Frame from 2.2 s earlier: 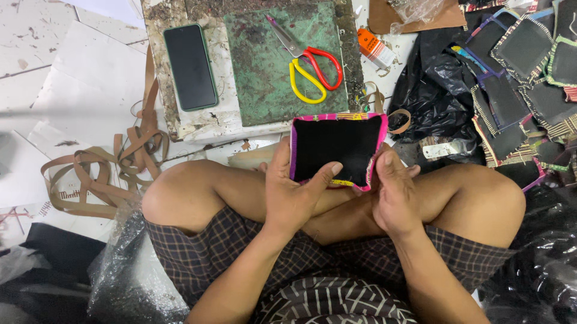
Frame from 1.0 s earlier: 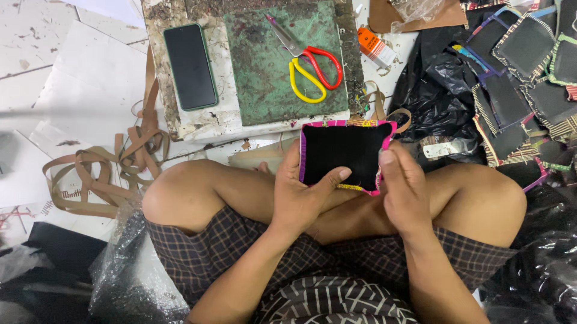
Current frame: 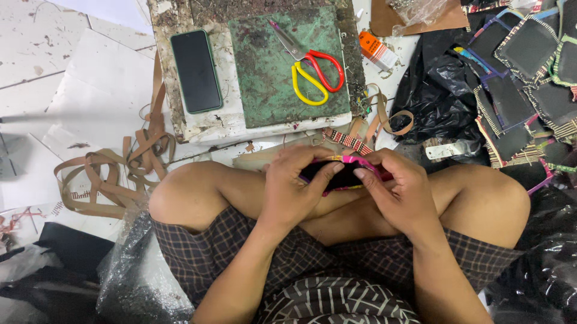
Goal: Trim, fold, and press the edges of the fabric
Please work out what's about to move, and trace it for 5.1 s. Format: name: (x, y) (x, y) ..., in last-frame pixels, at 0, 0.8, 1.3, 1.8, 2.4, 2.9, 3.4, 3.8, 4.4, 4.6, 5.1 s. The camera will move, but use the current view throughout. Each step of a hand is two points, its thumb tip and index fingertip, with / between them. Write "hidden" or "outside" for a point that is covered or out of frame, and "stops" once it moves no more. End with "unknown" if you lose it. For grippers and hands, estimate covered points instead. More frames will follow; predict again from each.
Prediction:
black panel with pink patterned fabric edging: (343, 174) (360, 178) (365, 178) (363, 179) (363, 180) (365, 181) (362, 179) (361, 179) (363, 180) (362, 185) (359, 184)
left hand: (345, 165)/(339, 154) (350, 172)/(355, 167) (352, 175)/(357, 170) (352, 177)/(357, 173) (354, 178)/(359, 175) (351, 180)/(360, 174) (355, 173)/(357, 167) (356, 175)/(359, 173) stops
right hand: (356, 171)/(360, 165) (369, 176)/(361, 171) (371, 175)/(365, 174) (365, 176)/(364, 173) (367, 178)/(366, 174) (361, 179)/(365, 175) (363, 187)/(362, 171) (366, 181)/(361, 176) (362, 183)/(364, 176) (372, 179)/(364, 176) (360, 180)/(364, 176)

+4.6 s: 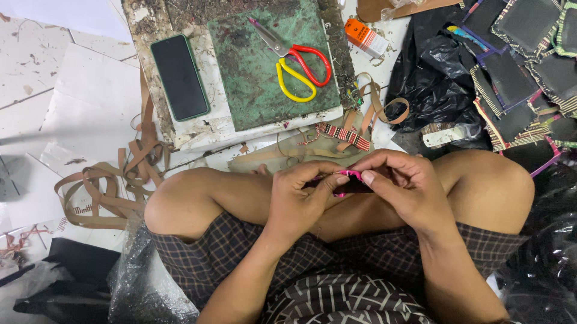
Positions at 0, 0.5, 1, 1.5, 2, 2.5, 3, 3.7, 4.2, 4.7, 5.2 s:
black panel with pink patterned fabric edging: (352, 183) (348, 181) (346, 181) (346, 180) (347, 175) (349, 174) (349, 174) (351, 176) (351, 176) (344, 172) (343, 171)
left hand: (345, 175)/(345, 171) (344, 172)/(346, 171) (340, 169)/(339, 166) (333, 164)/(333, 156) (340, 166)/(342, 163) (340, 167)/(343, 165) (342, 171)/(343, 167) (347, 176)/(347, 170) (344, 171)/(345, 166) (336, 163)/(337, 161) (312, 149)/(313, 146)
right hand: (362, 176)/(353, 173) (350, 177)/(354, 173) (355, 172)/(354, 169) (359, 161)/(357, 162) (353, 172)/(351, 169) (351, 175)/(349, 166) (353, 174)/(351, 169) (354, 171)/(353, 170) (351, 172)/(349, 169) (344, 171)/(350, 152) (354, 166)/(367, 138)

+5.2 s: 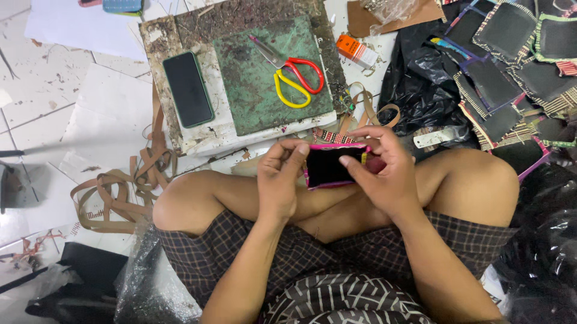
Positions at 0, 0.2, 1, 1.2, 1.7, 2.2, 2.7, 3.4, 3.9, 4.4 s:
black panel with pink patterned fabric edging: (334, 166) (341, 172) (341, 175) (339, 171) (342, 172) (341, 174) (343, 174) (348, 174) (343, 174) (344, 178)
left hand: (306, 147)/(307, 144) (329, 171)/(328, 147) (330, 170)/(337, 166) (327, 168)/(340, 165) (331, 172)/(335, 169) (327, 172)/(335, 170) (333, 174)/(336, 171) (332, 176)/(338, 170) (335, 170)/(338, 165) (337, 171)/(341, 169)
right hand: (344, 159)/(354, 134) (345, 165)/(355, 141) (346, 173)/(342, 167) (346, 175)/(344, 167) (343, 171)/(342, 168) (346, 174)/(345, 171) (343, 172)/(343, 171) (338, 170)/(341, 167) (350, 172)/(345, 169) (347, 176)/(344, 172)

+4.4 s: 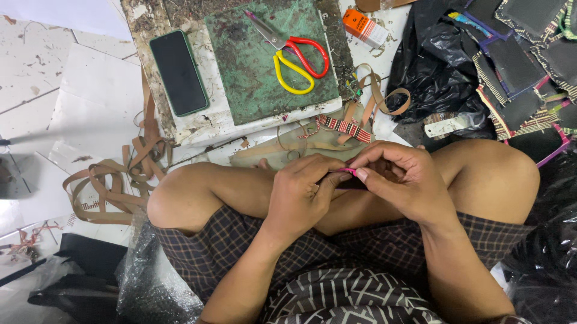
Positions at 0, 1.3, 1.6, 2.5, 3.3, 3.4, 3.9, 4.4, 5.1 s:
left hand: (343, 169)/(348, 168) (349, 171)/(349, 169) (348, 171)/(350, 169) (346, 168)/(346, 165) (339, 159)/(344, 158) (338, 161)/(343, 160) (340, 163)/(339, 162) (343, 168)/(345, 169) (343, 166)/(333, 137)
right hand: (355, 175)/(351, 170) (354, 168)/(351, 164) (355, 171)/(355, 167) (349, 173)/(349, 167) (356, 164)/(354, 161) (353, 165)/(351, 163) (350, 168)/(352, 162) (349, 176)/(353, 167) (347, 168)/(352, 147)

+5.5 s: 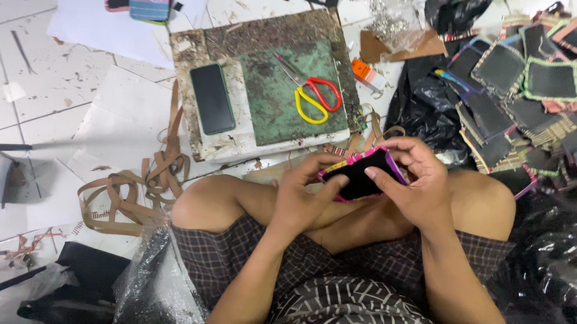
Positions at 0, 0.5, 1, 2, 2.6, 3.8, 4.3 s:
black panel with pink patterned fabric edging: (361, 176) (341, 161) (369, 129) (441, 132) (429, 147) (423, 154) (426, 158)
left hand: (345, 179)/(342, 158) (328, 160)/(332, 149) (354, 129)/(359, 125) (439, 137)/(423, 129) (409, 144)/(410, 144) (410, 149)/(418, 145) (412, 158)/(419, 154)
right hand: (369, 170)/(380, 143) (346, 155)/(343, 142) (377, 126)/(368, 115) (454, 133)/(439, 123) (430, 149)/(431, 138) (439, 154)/(429, 149) (435, 155)/(425, 149)

